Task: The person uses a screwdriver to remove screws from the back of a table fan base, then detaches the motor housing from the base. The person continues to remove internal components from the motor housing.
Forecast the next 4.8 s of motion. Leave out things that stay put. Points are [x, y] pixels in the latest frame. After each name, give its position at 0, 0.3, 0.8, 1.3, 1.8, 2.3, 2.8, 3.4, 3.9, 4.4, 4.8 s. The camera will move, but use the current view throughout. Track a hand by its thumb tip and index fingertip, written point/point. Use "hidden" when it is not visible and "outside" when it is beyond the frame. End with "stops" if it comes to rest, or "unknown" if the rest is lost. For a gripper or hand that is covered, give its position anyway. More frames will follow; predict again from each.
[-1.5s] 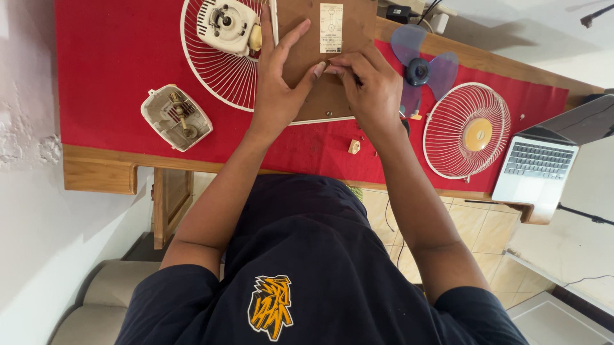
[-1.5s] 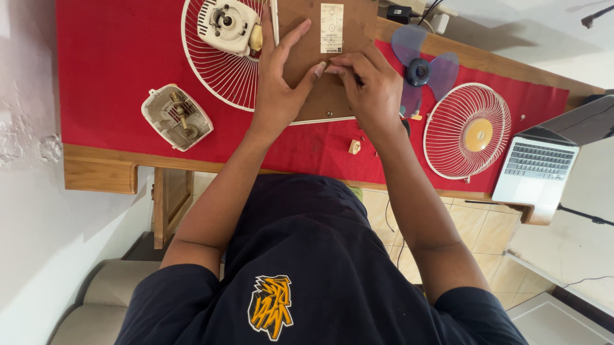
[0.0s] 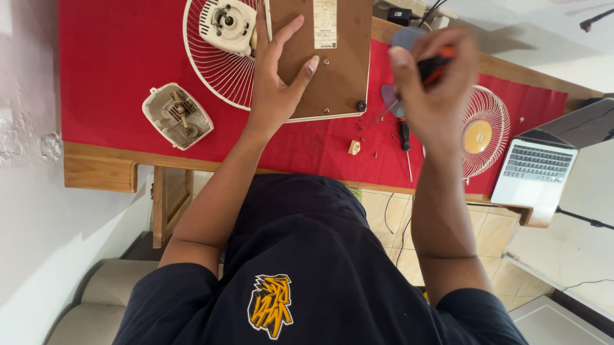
black and orange screwdriver: [422, 77] [425, 61] [403, 65] [378, 63] [371, 78] [371, 72] [372, 75] [383, 72] [380, 78] stops
left hand: [316, 64]/[302, 20] [314, 64]/[309, 30] [316, 65]/[311, 29] [316, 65]/[312, 29] [317, 65]/[311, 29] [320, 68]/[315, 35] [321, 69]/[316, 35] [318, 65]/[312, 32] [316, 64]/[309, 29] [321, 68]/[316, 33] [323, 70]/[318, 37]
right hand: [395, 57]/[427, 59] [411, 67]/[466, 54] [394, 71]/[436, 54] [359, 69]/[385, 29] [361, 93]/[378, 56] [356, 93]/[377, 62] [374, 90]/[383, 50] [377, 68]/[399, 49] [370, 72]/[408, 65] [355, 72]/[378, 56] [381, 76]/[394, 50]

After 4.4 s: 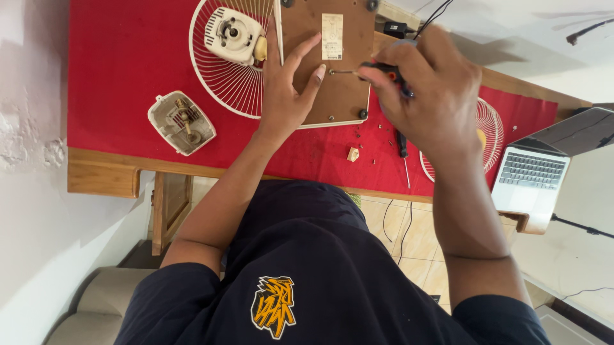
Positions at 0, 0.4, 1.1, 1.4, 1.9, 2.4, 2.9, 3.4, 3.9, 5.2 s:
black and orange screwdriver: [378, 72] [380, 72] [388, 72] [384, 73] [382, 70] [381, 73] [380, 79] [381, 82] [377, 80] [374, 85]
right hand: [359, 70]/[381, 54] [385, 74]/[397, 48] [376, 65]/[397, 48] [391, 66]/[406, 57] [373, 66]/[394, 52] [369, 80]/[394, 55] [370, 77]/[389, 59] [368, 79]/[394, 66] [358, 76]/[385, 59] [365, 100]/[371, 71]

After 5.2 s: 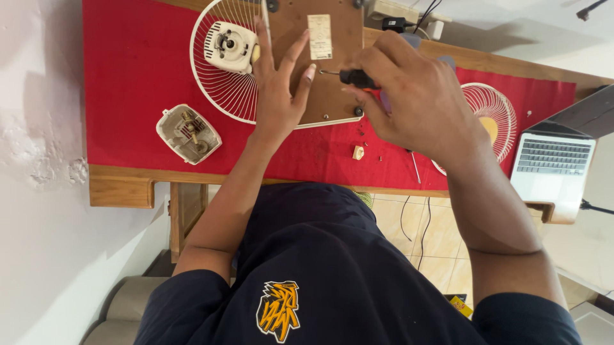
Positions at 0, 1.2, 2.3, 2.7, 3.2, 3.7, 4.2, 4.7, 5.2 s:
black and orange screwdriver: [361, 78] [377, 75] [377, 145] [417, 86] [387, 41] [384, 29] [399, 21] [456, 10] [433, 9]
table fan body with brown base plate: [314, 60] [307, 59] [322, 65] [325, 73] [325, 77] [325, 76] [326, 75] [321, 73] [320, 73]
small metal screw: [320, 71] [320, 66] [328, 82] stops
small metal screw: hidden hidden [364, 140] [362, 104] [358, 23] [357, 21] [355, 21] stops
left hand: [312, 68]/[306, 34] [300, 63]/[287, 32] [324, 76]/[312, 45] [325, 83]/[316, 52] [324, 86]/[314, 55] [324, 86]/[316, 56] [324, 86]/[317, 53] [318, 82]/[309, 53] [317, 82]/[307, 51]
right hand: [353, 94]/[355, 64] [385, 54]/[404, 65] [364, 141]/[372, 142] [395, 80]/[400, 73] [364, 32]/[364, 21] [360, 27]/[366, 19] [368, 19]/[394, 17] [437, 14]/outside [416, 14]/outside

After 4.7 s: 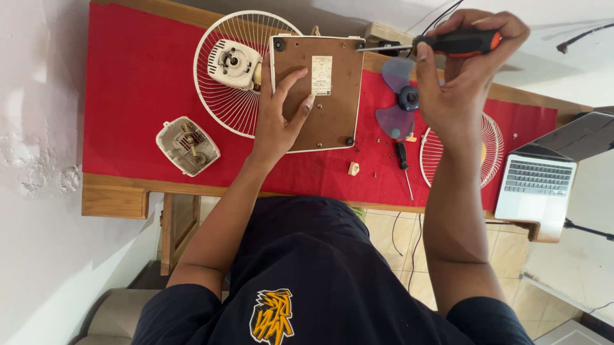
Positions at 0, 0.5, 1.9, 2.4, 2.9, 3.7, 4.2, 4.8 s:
black and orange screwdriver: [441, 44] [421, 42] [382, 42] [370, 27] [365, 28] [380, 50] stops
table fan body with brown base plate: [316, 93] [315, 93] [313, 92] [299, 79] [312, 89] [319, 92] stops
small metal screw: [347, 46] [345, 45] [340, 42] [315, 23] [338, 38] [347, 47] [341, 41] [345, 46]
left hand: [313, 101]/[305, 73] [312, 101]/[304, 72] [312, 99]/[303, 71] [291, 96]/[308, 71] [329, 116]/[325, 81] [333, 120]/[332, 87] stops
right hand: [425, 46]/[475, 30] [405, 45]/[450, 31] [376, 55]/[386, 10] [383, 37]/[384, 19] [382, 38]/[370, 3] [377, 54]/[388, 27] [381, 59]/[407, 45] [392, 50]/[411, 51]

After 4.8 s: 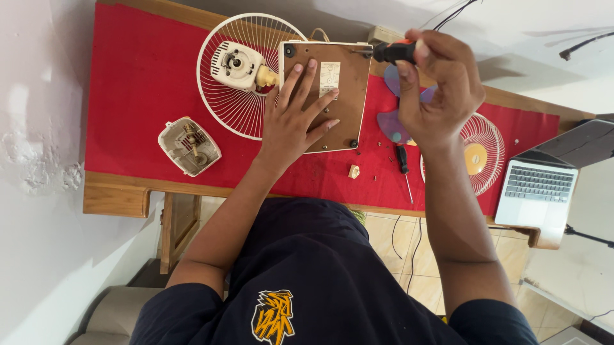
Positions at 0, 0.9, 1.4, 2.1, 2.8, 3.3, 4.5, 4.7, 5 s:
black and orange screwdriver: [391, 52] [390, 56] [396, 53] [400, 53] [396, 58] [398, 53] [400, 49] [404, 48] [426, 57]
right hand: [400, 55]/[419, 56] [391, 64]/[419, 64] [408, 56]/[428, 64] [412, 61]/[432, 69] [399, 60]/[425, 67] [409, 57]/[429, 68] [400, 54]/[434, 56] [406, 50]/[442, 55] [435, 68]/[514, 58]

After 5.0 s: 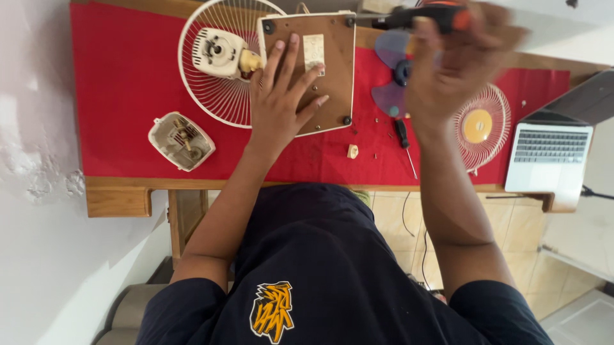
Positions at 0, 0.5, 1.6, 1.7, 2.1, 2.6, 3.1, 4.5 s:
black and orange screwdriver: [417, 18] [389, 164] [346, 37] [341, 32] [326, 23] outside [325, 3] [354, 12]
small metal screw: [375, 156] [376, 156] [310, 31] [303, 28] [290, 23] hidden hidden [265, 17]
right hand: [428, 31]/[517, 9] [371, 157]/[385, 155] [318, 37]/[327, 25] [309, 35]/[316, 20] [303, 29]/[306, 18] [297, 28]/[308, 5] [293, 28]/[309, 14] [343, 10]/outside

